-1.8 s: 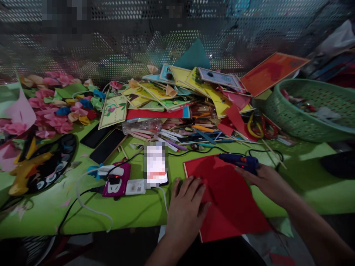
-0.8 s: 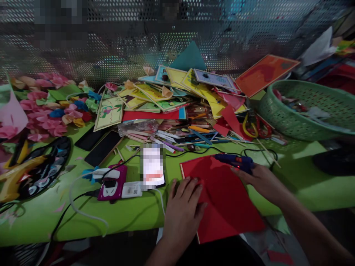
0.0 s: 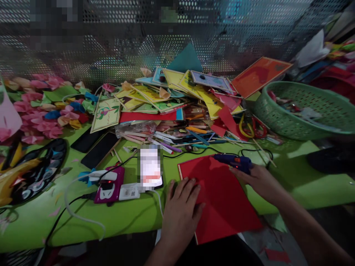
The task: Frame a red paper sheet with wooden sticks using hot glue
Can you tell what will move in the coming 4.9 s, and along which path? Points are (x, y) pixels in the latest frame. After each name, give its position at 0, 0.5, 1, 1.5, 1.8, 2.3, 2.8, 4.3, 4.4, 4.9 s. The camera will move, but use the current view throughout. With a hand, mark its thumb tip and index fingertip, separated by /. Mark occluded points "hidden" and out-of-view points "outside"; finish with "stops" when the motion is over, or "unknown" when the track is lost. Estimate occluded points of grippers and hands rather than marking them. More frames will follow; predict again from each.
blue hot glue gun: (236, 162) (236, 162) (245, 161) (244, 161) (239, 162) (247, 161) (247, 161) (247, 161) (247, 161) (243, 161)
right hand: (231, 169)/(236, 175) (231, 169)/(241, 178) (239, 168)/(247, 177) (237, 167)/(245, 176) (233, 169)/(240, 177) (241, 169)/(248, 176) (241, 168)/(250, 177) (241, 168)/(247, 175) (242, 168)/(247, 175) (237, 167)/(238, 169)

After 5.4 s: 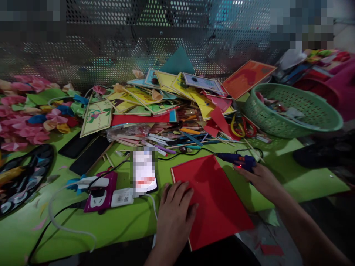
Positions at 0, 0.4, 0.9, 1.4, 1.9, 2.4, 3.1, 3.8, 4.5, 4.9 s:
blue hot glue gun: (239, 160) (235, 161) (223, 163) (223, 164) (243, 161) (309, 159) (299, 160) (289, 161) stops
left hand: (191, 200)/(194, 191) (191, 200)/(194, 191) (192, 201)/(194, 190) (193, 201)/(194, 190) (191, 201)/(194, 191) (188, 199)/(192, 188) (191, 201)/(194, 190) (196, 206)/(194, 186) (198, 205)/(191, 182) (193, 199)/(186, 180)
right hand: (233, 167)/(234, 167) (228, 168)/(227, 167) (217, 170)/(213, 165) (217, 171)/(213, 166) (235, 168)/(239, 175) (293, 163)/(295, 167) unknown

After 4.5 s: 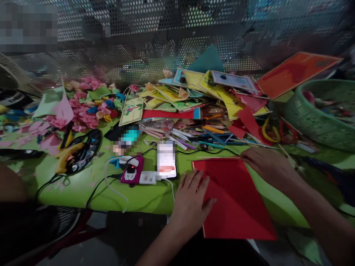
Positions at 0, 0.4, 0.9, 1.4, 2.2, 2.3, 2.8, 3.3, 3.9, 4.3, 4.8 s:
left hand: (214, 198)/(210, 177) (210, 193)/(204, 174) (206, 185)/(202, 168) (204, 181)/(201, 166) (201, 180)/(200, 165) (200, 180)/(200, 165) (200, 180)/(199, 165) (200, 180)/(200, 165) (201, 179)/(201, 164) (203, 180)/(201, 164) (198, 177)/(194, 164)
right hand: (244, 158)/(242, 158) (240, 161)/(239, 161) (238, 159)/(236, 160) (237, 155)/(234, 157) (251, 157)/(246, 156) (252, 156)/(248, 156) (250, 160)/(238, 157) (248, 162)/(237, 158) (247, 162)/(237, 157) (247, 161)/(238, 156) (232, 166)/(222, 160)

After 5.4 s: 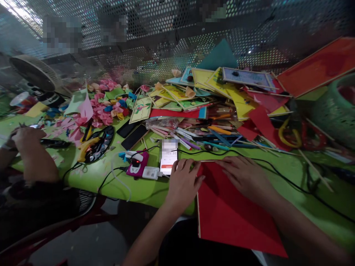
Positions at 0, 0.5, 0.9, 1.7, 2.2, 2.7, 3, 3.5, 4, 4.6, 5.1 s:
red paper sheet: (235, 205) (235, 205) (235, 205) (235, 205) (235, 205) (230, 204) (232, 207) (252, 212) (240, 199) (237, 198) (235, 197)
thin wooden stick: (212, 161) (212, 161) (211, 161) (212, 161) (216, 161) (217, 162) (211, 166) (208, 179) (198, 182) (198, 193) (198, 192)
left hand: (202, 175)/(201, 163) (203, 174)/(202, 163) (199, 170)/(200, 162) (200, 171)/(200, 162) (208, 190)/(209, 176) (212, 207)/(214, 190) (214, 213)/(216, 199) (230, 240)/(228, 219) (228, 233)/(227, 212) (205, 186)/(203, 170) (201, 182)/(198, 166)
right hand: (226, 168)/(217, 162) (225, 168)/(216, 161) (226, 169)/(217, 162) (226, 170)/(218, 163) (236, 175)/(226, 165) (251, 211)/(237, 191) (248, 204)/(237, 185) (245, 201)/(233, 182) (228, 194)/(216, 175) (245, 179)/(237, 167) (244, 179)/(236, 169)

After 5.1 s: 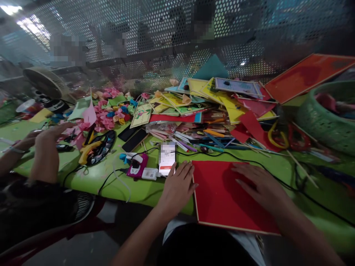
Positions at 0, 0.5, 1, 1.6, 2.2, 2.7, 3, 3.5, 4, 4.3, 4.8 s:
thin wooden stick: hidden hidden hidden (248, 147) (212, 157) (205, 161) (206, 161) (221, 161) (221, 160) (219, 159) (216, 162)
left hand: (198, 182)/(195, 167) (197, 183)/(195, 167) (204, 172)/(204, 165) (195, 150)/(193, 154) (189, 148)/(189, 151) (192, 156)/(192, 157) (196, 160)/(195, 161) (195, 160)/(194, 162) (195, 158)/(194, 160) (195, 158)/(194, 160) (197, 157)/(196, 158)
right hand: (238, 179)/(230, 170) (238, 180)/(230, 170) (240, 175)/(231, 169) (261, 148)/(256, 147) (230, 161)/(227, 161) (222, 162)/(217, 163) (219, 161)/(215, 161) (258, 152)/(256, 152) (253, 156)/(250, 157) (246, 158)/(241, 160) (236, 161)/(236, 164)

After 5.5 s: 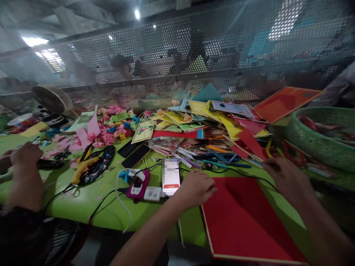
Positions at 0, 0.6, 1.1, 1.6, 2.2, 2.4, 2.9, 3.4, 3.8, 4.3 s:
thin wooden stick: (250, 157) (241, 150) (231, 153) (247, 158) hidden hidden hidden hidden hidden hidden
thin wooden stick: hidden hidden hidden hidden hidden (246, 158) (264, 146) (233, 166) (226, 176) (218, 178)
left hand: (215, 189)/(210, 190) (216, 194)/(212, 195) (220, 198)/(214, 196) (220, 196)/(213, 196) (214, 190)/(211, 191) (214, 190)/(211, 191) (210, 183)/(212, 186) (207, 172)/(210, 161) (208, 175)/(207, 178) (200, 170)/(201, 171)
right hand: (263, 163)/(265, 166) (260, 161)/(258, 161) (241, 155)/(236, 156) (261, 161)/(263, 165) (264, 161)/(263, 163) (266, 159)/(262, 161) (293, 149)/(293, 147) (258, 162)/(256, 159) (244, 177)/(242, 178) (235, 178)/(234, 182)

